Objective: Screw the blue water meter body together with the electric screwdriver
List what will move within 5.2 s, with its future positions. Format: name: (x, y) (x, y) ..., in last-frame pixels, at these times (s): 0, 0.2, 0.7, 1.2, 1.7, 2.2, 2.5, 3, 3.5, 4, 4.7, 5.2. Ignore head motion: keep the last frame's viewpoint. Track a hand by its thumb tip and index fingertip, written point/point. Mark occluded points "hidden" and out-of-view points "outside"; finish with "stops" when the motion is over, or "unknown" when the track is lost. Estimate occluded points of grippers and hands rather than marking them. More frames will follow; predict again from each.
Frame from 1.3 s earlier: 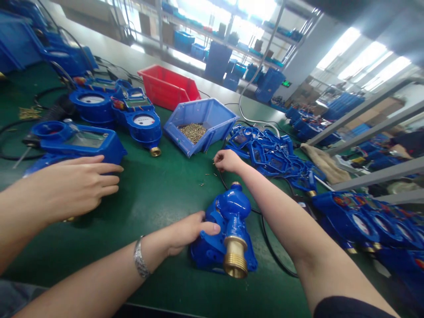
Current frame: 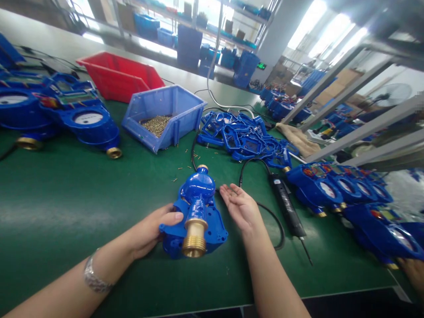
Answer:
blue water meter body: (195, 216) (195, 216) (196, 217) (195, 217) (194, 214) (194, 214) (194, 214) (194, 213) (195, 212) (190, 205) stops
few small brass screws: (233, 198) (232, 199) (230, 200) (231, 198) (228, 195) (228, 199) (228, 196) (215, 200) (224, 200) (231, 198) (235, 210) (240, 201)
left hand: (187, 213)/(195, 210) (188, 214)/(194, 212) (188, 214)/(194, 215) (188, 214)/(192, 216) (186, 212)/(188, 217) (187, 212)/(189, 216) (186, 212)/(190, 215) (188, 211)/(195, 209) (188, 212)/(193, 214) (183, 203)/(185, 205) (183, 204)/(190, 202) (182, 205)/(187, 205)
right hand: (228, 199)/(233, 185) (226, 189)/(231, 186) (229, 186)/(225, 185) (232, 188)/(230, 196) (230, 193)/(227, 189) (230, 193)/(228, 189) (228, 194)/(226, 195) (211, 197)/(218, 203) (222, 207)/(226, 192) (229, 194)/(232, 192) (236, 211)/(241, 198) (241, 198)/(245, 194)

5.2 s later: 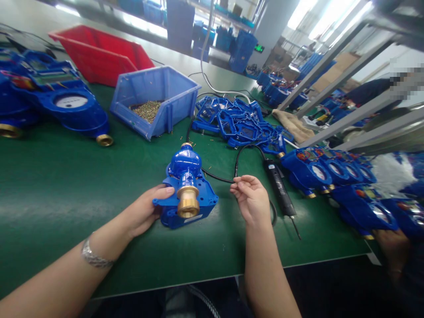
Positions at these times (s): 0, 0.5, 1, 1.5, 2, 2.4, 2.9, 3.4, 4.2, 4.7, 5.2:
blue water meter body: (187, 189) (187, 189) (188, 189) (187, 189) (188, 188) (187, 188) (187, 187) (185, 182) (191, 194) (194, 199) (194, 198)
black electric screwdriver: (280, 188) (280, 188) (280, 188) (280, 188) (280, 188) (280, 188) (280, 188) (280, 188) (278, 180) (355, 171) (294, 124)
few small brass screws: (236, 185) (230, 189) (223, 193) (215, 198) (215, 205) (215, 210) (215, 218) hidden hidden hidden hidden
left hand: (179, 189)/(184, 189) (179, 189)/(183, 190) (179, 188)/(185, 190) (179, 188)/(188, 188) (180, 186)/(186, 187) (178, 186)/(185, 186) (182, 191)/(182, 185) (183, 200)/(173, 184) (182, 193)/(184, 188) (185, 195)/(191, 194) (184, 195)/(190, 193)
right hand: (237, 181)/(241, 178) (207, 174)/(204, 173) (206, 174)/(205, 174) (216, 199)/(215, 201) (215, 167)/(213, 165) (213, 164)/(214, 166) (217, 215)/(219, 209) (191, 220)/(195, 220) (272, 180)/(280, 173) (340, 172)/(337, 164) (260, 131)/(274, 119)

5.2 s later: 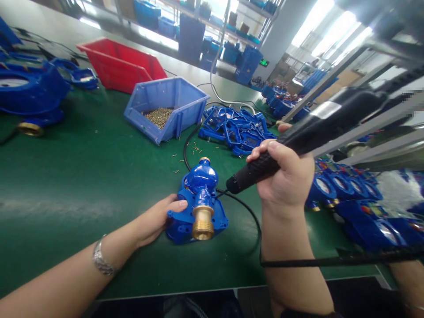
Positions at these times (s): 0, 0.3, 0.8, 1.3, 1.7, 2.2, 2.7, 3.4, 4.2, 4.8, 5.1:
black electric screwdriver: (301, 140) (255, 148) (260, 153) (274, 149) (333, 188) (298, 186) (296, 189) (259, 225) (248, 197) (238, 168) (233, 173)
right hand: (268, 144)/(282, 134) (234, 155)/(246, 144) (236, 161)/(249, 150) (249, 157)/(261, 137) (301, 187)/(313, 160) (260, 193)/(271, 179) (261, 199)/(273, 181) (232, 247)/(227, 205) unknown

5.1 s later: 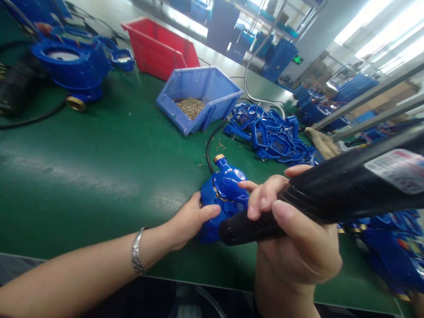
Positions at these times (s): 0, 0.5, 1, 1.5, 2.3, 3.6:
blue water meter body: (222, 200) (222, 199) (223, 206) (223, 206) (223, 206) (228, 211)
black electric screwdriver: (325, 194) (321, 191) (359, 194) outside outside (355, 148)
left hand: (225, 206)/(222, 191) (225, 206)/(219, 193) (196, 172)/(197, 172) (201, 165)/(200, 167) (226, 196)/(220, 199) (227, 210)/(216, 196)
right hand: (271, 199)/(292, 172) (268, 201)/(289, 171) (271, 206)/(295, 174) (322, 228)/(355, 183) (358, 231)/(388, 178) (298, 153)/(320, 148)

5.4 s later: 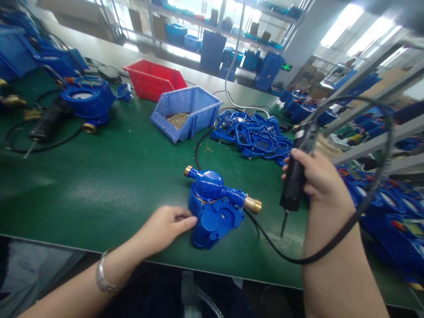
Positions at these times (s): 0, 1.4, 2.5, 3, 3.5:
blue water meter body: (215, 208) (217, 213) (234, 225) stops
black electric screwdriver: (297, 168) (281, 199) stops
left hand: (198, 217)/(196, 216) (226, 214)/(230, 201) (222, 217)/(223, 197) (239, 239)/(238, 200) unknown
right hand: (287, 150)/(293, 153) (191, 257)/(235, 217) (220, 255)/(245, 201) (249, 214)/(245, 208) (257, 214)/(254, 211)

